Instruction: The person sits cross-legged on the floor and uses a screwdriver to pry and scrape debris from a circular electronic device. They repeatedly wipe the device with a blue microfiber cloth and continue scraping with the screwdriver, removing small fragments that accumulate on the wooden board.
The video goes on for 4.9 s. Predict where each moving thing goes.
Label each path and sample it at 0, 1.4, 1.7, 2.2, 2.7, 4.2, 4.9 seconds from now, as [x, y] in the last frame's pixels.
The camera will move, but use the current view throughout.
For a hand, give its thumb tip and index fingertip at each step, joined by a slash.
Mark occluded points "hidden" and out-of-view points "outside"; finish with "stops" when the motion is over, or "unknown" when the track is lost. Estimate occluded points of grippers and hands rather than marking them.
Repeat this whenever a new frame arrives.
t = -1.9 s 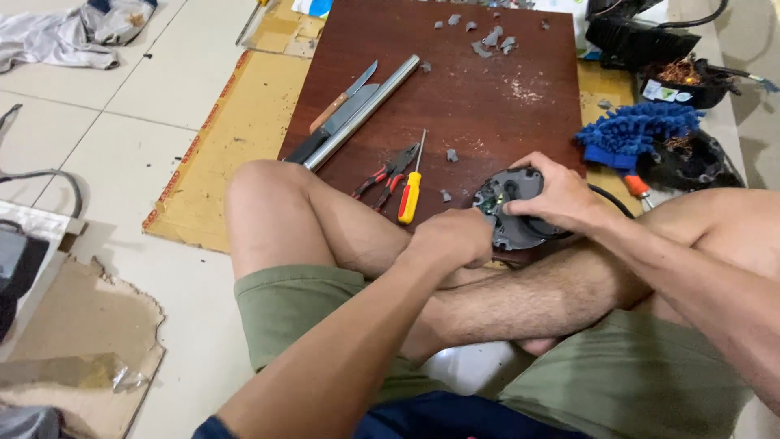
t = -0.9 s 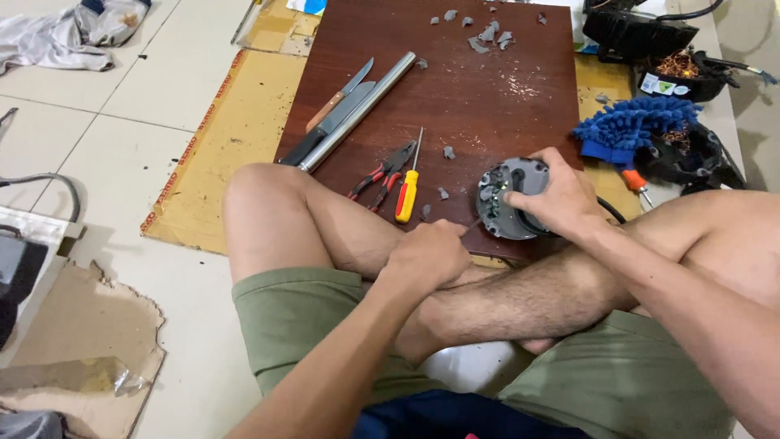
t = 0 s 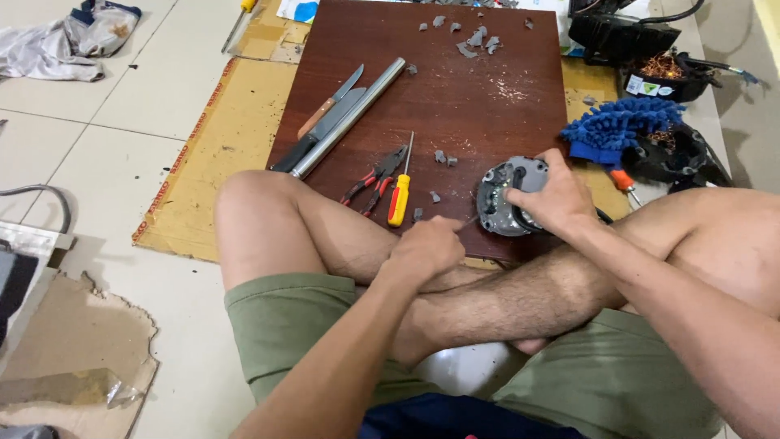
round grey motor housing with circuit board and cable: [516, 196] [548, 168] [561, 172] stops
long screwdriver with dark blue handle: [444, 240] [431, 250] [432, 249] [432, 248] [430, 250] [352, 205] [353, 200]
blue microfiber mitt: [619, 127] [619, 127] [616, 123] [587, 60] [481, 105] [456, 181] [411, 124]
left hand: [452, 242]/[463, 230] [430, 254]/[437, 240] [431, 253]/[438, 239] [431, 251]/[437, 243] [427, 254]/[437, 249] [350, 199]/[368, 198] [349, 195]/[369, 196]
right hand: [508, 195]/[538, 165] [559, 161]/[577, 171] [603, 119]/[608, 115] [642, 50]/[648, 44] [498, 141]/[515, 96] [443, 227]/[472, 192] [445, 169]/[422, 144]

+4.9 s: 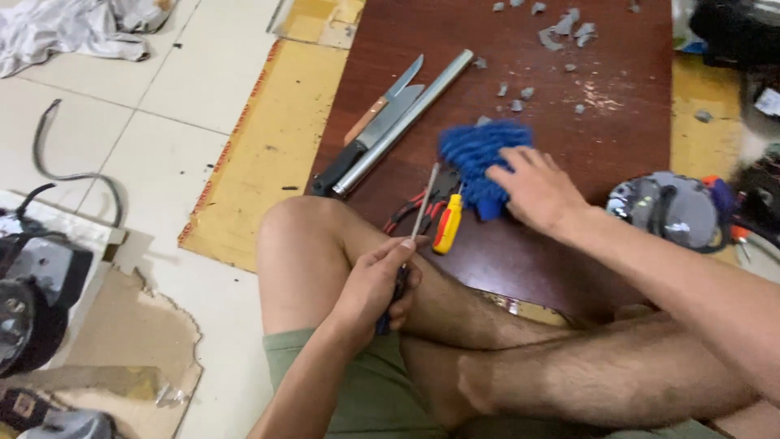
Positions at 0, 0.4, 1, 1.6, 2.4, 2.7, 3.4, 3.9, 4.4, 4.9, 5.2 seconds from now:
round grey motor housing with circuit board and cable: [664, 213] [664, 213] [664, 213] [636, 261] [638, 260] [634, 259] [633, 257] [639, 250] [622, 255] [616, 256] [616, 256]
long screwdriver with dark blue handle: [411, 248] [405, 242] [414, 256] [508, 345] [537, 339] [538, 341] [563, 330] [579, 323] [564, 315] [549, 308] [530, 267]
blue microfiber mitt: [485, 159] [569, 29] [705, 163] [711, 187] stops
left hand: [408, 245]/[428, 241] [404, 242]/[423, 238] [415, 257]/[431, 249] [509, 361]/[516, 323] [549, 351]/[552, 319] [547, 350]/[552, 322] [593, 329]/[579, 312] [583, 337]/[582, 319] [563, 302]/[556, 289] [554, 311]/[557, 288] [532, 267]/[535, 253]
right hand: [514, 202]/[490, 172] [571, 37]/[592, 27] [674, 174]/[716, 154] [613, 251]/[667, 207] [622, 239]/[671, 209] [624, 237]/[661, 212] [620, 226]/[631, 206] [636, 221]/[649, 204] [624, 227]/[633, 220] [615, 229]/[630, 230] [617, 228]/[634, 228]

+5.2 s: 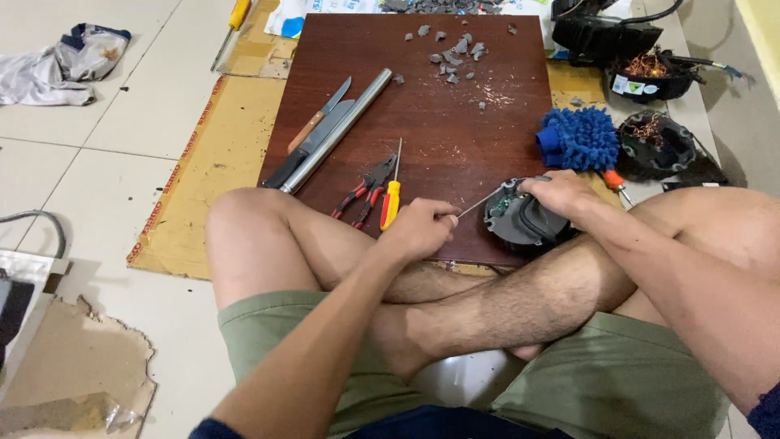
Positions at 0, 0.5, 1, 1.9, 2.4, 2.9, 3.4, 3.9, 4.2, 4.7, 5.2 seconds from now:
long screwdriver with dark blue handle: [451, 222] [432, 241] [431, 241] [431, 256] [452, 264] [457, 249] [456, 256] [456, 263] [449, 262] [441, 242] hidden
left hand: [451, 220]/[455, 212] [433, 238]/[437, 225] [432, 238]/[437, 226] [440, 259]/[438, 240] [456, 266]/[458, 247] [461, 266]/[464, 257] [498, 271]/[498, 267] [454, 280]/[455, 273] [451, 272]/[450, 270] [446, 249]/[438, 241] [467, 249]/[458, 234]
right hand: [521, 186]/[538, 188] [502, 214]/[508, 195] [510, 247]/[501, 234] [519, 196]/[535, 178] [521, 193]/[556, 158] [514, 192]/[536, 171] [509, 188]/[524, 168] [504, 200]/[519, 183] [504, 200]/[518, 185] [501, 205]/[513, 188] [503, 207]/[514, 190]

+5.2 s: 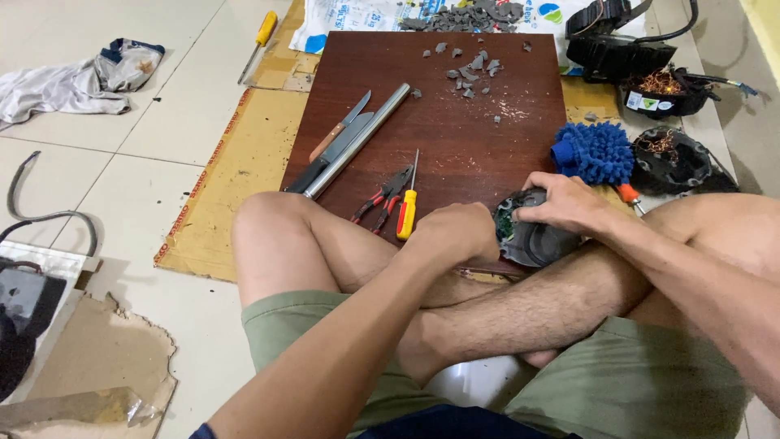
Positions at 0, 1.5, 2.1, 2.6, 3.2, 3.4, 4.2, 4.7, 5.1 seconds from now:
long screwdriver with dark blue handle: hidden [473, 284] [473, 278] [476, 276] [479, 263] [471, 266] [481, 266] [486, 257] [511, 254]
left hand: [484, 255]/[475, 242] [472, 292]/[480, 275] [472, 294]/[478, 278] [480, 294]/[480, 285] [478, 283]/[482, 269] [480, 278]/[475, 271] [480, 274]/[489, 260] [499, 270]/[502, 265] [519, 262]/[517, 240]
right hand: [518, 217]/[529, 201] [530, 214]/[540, 207] [528, 215]/[539, 206] [527, 216]/[538, 204] [528, 213]/[546, 194] [524, 217]/[538, 198] [529, 200]/[546, 197] [531, 203]/[549, 191] [539, 198]/[554, 198]

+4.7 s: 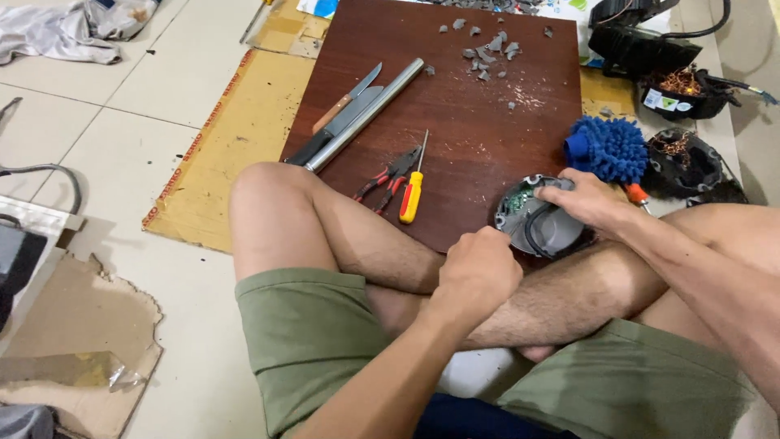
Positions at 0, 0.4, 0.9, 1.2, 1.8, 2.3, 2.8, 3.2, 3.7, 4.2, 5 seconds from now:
long screwdriver with dark blue handle: [492, 246] [517, 245] [463, 239] [459, 243] [492, 247] [518, 250] [475, 254] [492, 242] [490, 254] [487, 251] [527, 258]
left hand: [505, 260]/[508, 255] [525, 254]/[524, 232] [461, 238]/[478, 229] [456, 246]/[470, 234] [505, 277]/[502, 276] [520, 260]/[521, 241] [471, 264]/[475, 259] [493, 258]/[489, 258] [487, 258]/[492, 237] [485, 265]/[478, 262] [530, 261]/[520, 240]
right hand: [539, 194]/[558, 184] [548, 191]/[562, 192] [532, 194]/[543, 189] [532, 194]/[546, 190] [536, 194]/[549, 188] [543, 195]/[556, 196] [540, 189]/[553, 187] [545, 195]/[551, 194] [555, 191]/[570, 187] [539, 181]/[546, 179] [547, 182]/[556, 182]

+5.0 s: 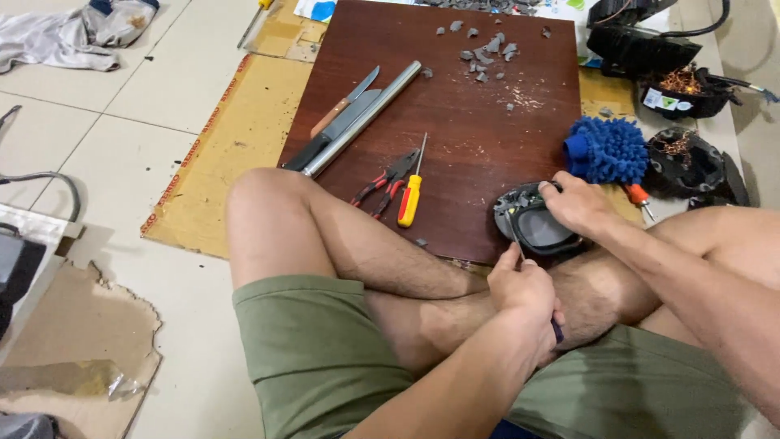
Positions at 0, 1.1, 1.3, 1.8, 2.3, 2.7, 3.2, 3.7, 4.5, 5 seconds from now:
round grey motor housing with circuit board and cable: [541, 219] [532, 229] [532, 229] [532, 229] [532, 229] [532, 229] [532, 229] [532, 229] [535, 213] [528, 195]
long screwdriver with dark blue handle: [524, 262] [443, 253] [447, 257] [446, 256] [445, 256] [446, 256] [402, 243] [409, 249] [452, 265] [439, 261]
left hand: [528, 265]/[517, 244] [445, 253]/[450, 235] [448, 261]/[454, 245] [446, 261]/[451, 248] [445, 260]/[451, 251] [445, 259]/[452, 251] [395, 225]/[419, 223] [403, 231]/[427, 233] [456, 267]/[454, 249] [441, 266]/[443, 251]
right hand: [543, 184]/[552, 184] [499, 226]/[510, 193] [499, 256]/[498, 217] [516, 176]/[519, 175] [497, 215]/[507, 204] [501, 234]/[505, 216] [472, 154]/[475, 158] [425, 237]/[419, 238] [545, 187]/[563, 183] [556, 182]/[543, 185]

